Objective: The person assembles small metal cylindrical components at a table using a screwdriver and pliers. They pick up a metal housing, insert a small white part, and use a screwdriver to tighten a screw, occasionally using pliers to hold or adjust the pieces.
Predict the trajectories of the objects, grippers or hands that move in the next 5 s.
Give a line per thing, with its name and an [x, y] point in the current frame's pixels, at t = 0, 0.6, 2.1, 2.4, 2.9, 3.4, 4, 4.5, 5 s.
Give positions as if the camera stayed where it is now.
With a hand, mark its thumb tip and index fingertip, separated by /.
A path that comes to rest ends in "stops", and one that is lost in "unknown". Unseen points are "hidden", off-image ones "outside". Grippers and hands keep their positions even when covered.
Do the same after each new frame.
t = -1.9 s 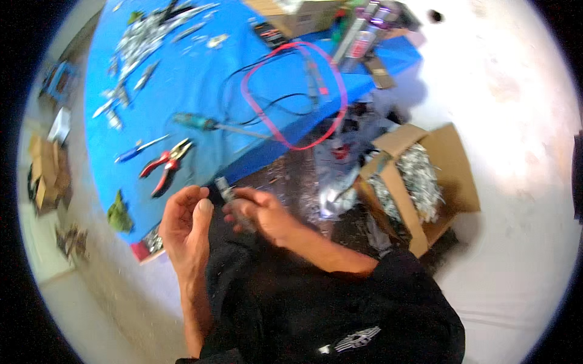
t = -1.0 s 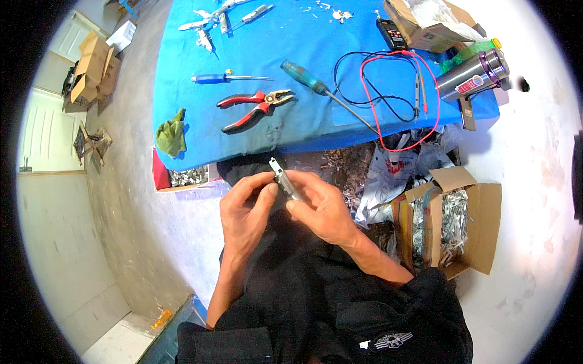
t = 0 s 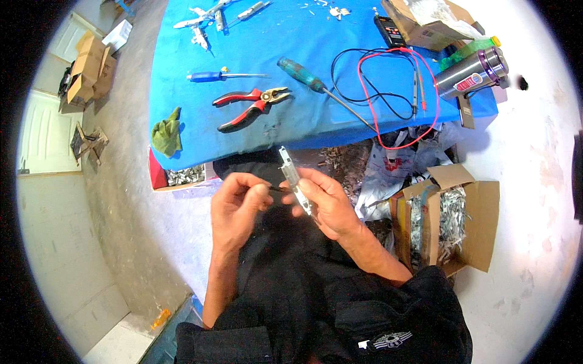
small metal and white plastic component: [295, 181] [291, 184] [285, 171] [279, 170] [288, 163] [292, 164] [300, 162] [299, 169] [304, 166]
red and black pliers: [255, 103] [255, 103] [255, 103] [255, 103] [258, 102] [239, 84] [234, 78] stops
crumpled green cloth: [166, 135] [166, 135] [166, 135] [172, 131] [179, 93] stops
small dark strip: [275, 189] [225, 127] hidden hidden hidden hidden hidden hidden hidden
left hand: [262, 185]/[261, 185] [210, 127]/[212, 115] [195, 145]/[186, 135] [172, 141]/[166, 128] [237, 124]/[231, 103] [228, 103]/[226, 95] [257, 111]/[253, 110] [258, 106]/[251, 104] [284, 88]/[300, 73]
right hand: [301, 181]/[288, 171] [291, 177]/[282, 168] [288, 175]/[278, 165] [284, 175]/[273, 166] [293, 169]/[281, 162] [298, 168]/[285, 161] [304, 169]/[292, 160] [303, 175]/[291, 166] [302, 174]/[295, 161]

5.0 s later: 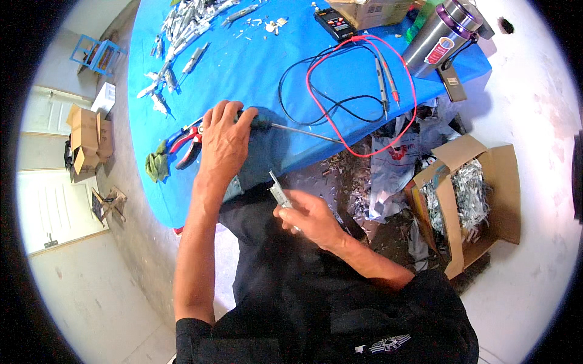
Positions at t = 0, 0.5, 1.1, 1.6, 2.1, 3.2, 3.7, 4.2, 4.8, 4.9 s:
small metal and white plastic component: [282, 200] [279, 190] [268, 192] [263, 194] [262, 191] [258, 185] stops
long screwdriver with teal handle: [273, 126] [224, 223] [235, 247] [226, 249] [222, 245] [209, 243] [210, 240] [200, 235] [194, 226] [193, 225]
left hand: [242, 130]/[251, 110] [219, 250]/[208, 241] [233, 271]/[222, 257] [225, 273]/[213, 263] [219, 271]/[211, 260] [205, 269]/[197, 256] [205, 266]/[199, 254] [194, 264]/[188, 246] [187, 257]/[182, 237] [183, 255]/[180, 236]
right hand: [280, 211]/[274, 196] [278, 202]/[273, 189] [271, 203]/[267, 191] [261, 210]/[261, 192] [259, 204]/[259, 196] [260, 192]/[265, 197] [262, 191]/[268, 198] stops

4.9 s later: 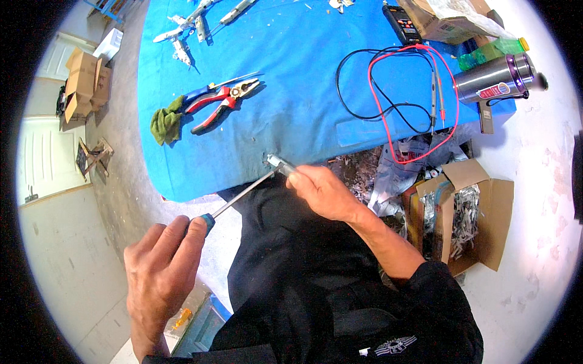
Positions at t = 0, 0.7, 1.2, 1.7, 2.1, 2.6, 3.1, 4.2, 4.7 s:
long screwdriver with teal handle: [218, 213] [220, 223] [218, 218] [215, 214] [221, 221] [226, 229] [229, 228] [226, 224] [229, 228]
left hand: [196, 246]/[197, 224] [208, 250]/[205, 234] [203, 245]/[200, 230] [198, 233]/[195, 223] [209, 247]/[201, 229] [216, 255]/[212, 242] [217, 259]/[217, 241] [218, 252]/[213, 230] [206, 257]/[214, 233]

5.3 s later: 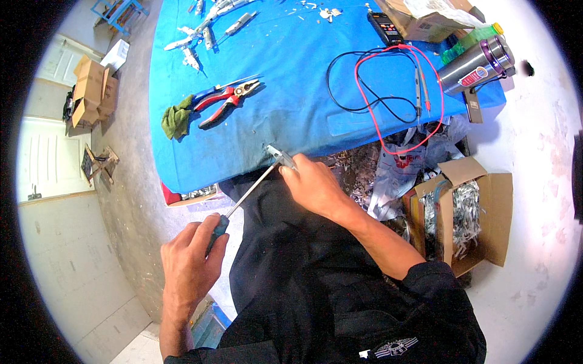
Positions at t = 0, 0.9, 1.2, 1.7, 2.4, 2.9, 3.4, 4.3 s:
left hand: [222, 239]/[216, 219] [221, 243]/[215, 221] [220, 240]/[215, 217] [218, 241]/[215, 213] [219, 235]/[214, 212] [214, 234]/[212, 210] stops

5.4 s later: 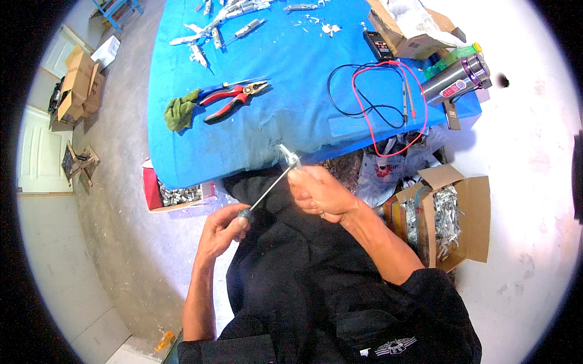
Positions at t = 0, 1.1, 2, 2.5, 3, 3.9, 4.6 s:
small metal and white plastic component: [292, 161] [312, 165] [309, 163] [303, 163] [304, 169] [311, 163] [306, 181]
long screwdriver with teal handle: [254, 207] [264, 230] [264, 224] [260, 222] [246, 220] [259, 234] [256, 240]
left hand: [245, 219]/[248, 210] [256, 253]/[249, 238] [260, 248]/[251, 231] [256, 247]/[249, 228] [235, 241]/[230, 226] [251, 259]/[242, 240] [249, 260]/[243, 244]
right hand: [289, 172]/[299, 188] [321, 164]/[321, 156] [316, 164]/[320, 160] [309, 169]/[312, 160] [311, 178]/[309, 163] [320, 164]/[316, 155] [310, 188]/[308, 170]

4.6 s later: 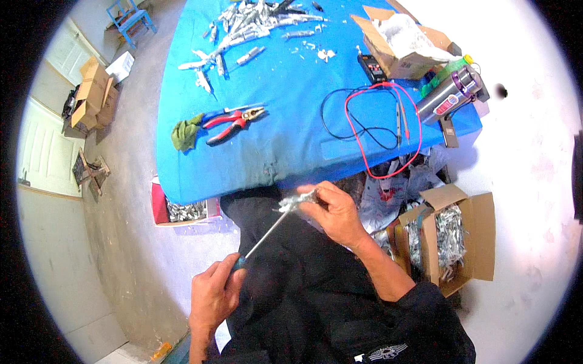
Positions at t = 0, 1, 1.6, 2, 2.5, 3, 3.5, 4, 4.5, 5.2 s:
small metal and white plastic component: [298, 200] [291, 205] [265, 225] [263, 228] [266, 241] [271, 236] [272, 228] [274, 235] [298, 214] [302, 208]
long screwdriver with teal handle: [249, 253] [217, 225] [247, 213] [247, 212] [245, 217] [260, 221] [247, 215] [251, 211] [224, 190] [184, 138]
left hand: [240, 272]/[236, 256] [224, 255]/[218, 243] [261, 240]/[247, 226] [258, 241]/[247, 226] [252, 249]/[242, 231] [262, 250]/[254, 235] [258, 241]/[245, 230] [262, 237]/[249, 226] [232, 213]/[221, 205] [186, 156]/[176, 146]
right hand: [302, 207]/[301, 190] [300, 199]/[299, 180] [268, 233]/[264, 200] [263, 253]/[257, 219] [270, 257]/[255, 236] [271, 247]/[262, 232] [268, 238]/[269, 229] [271, 242]/[270, 239] [296, 215]/[291, 213] [302, 205]/[294, 203]

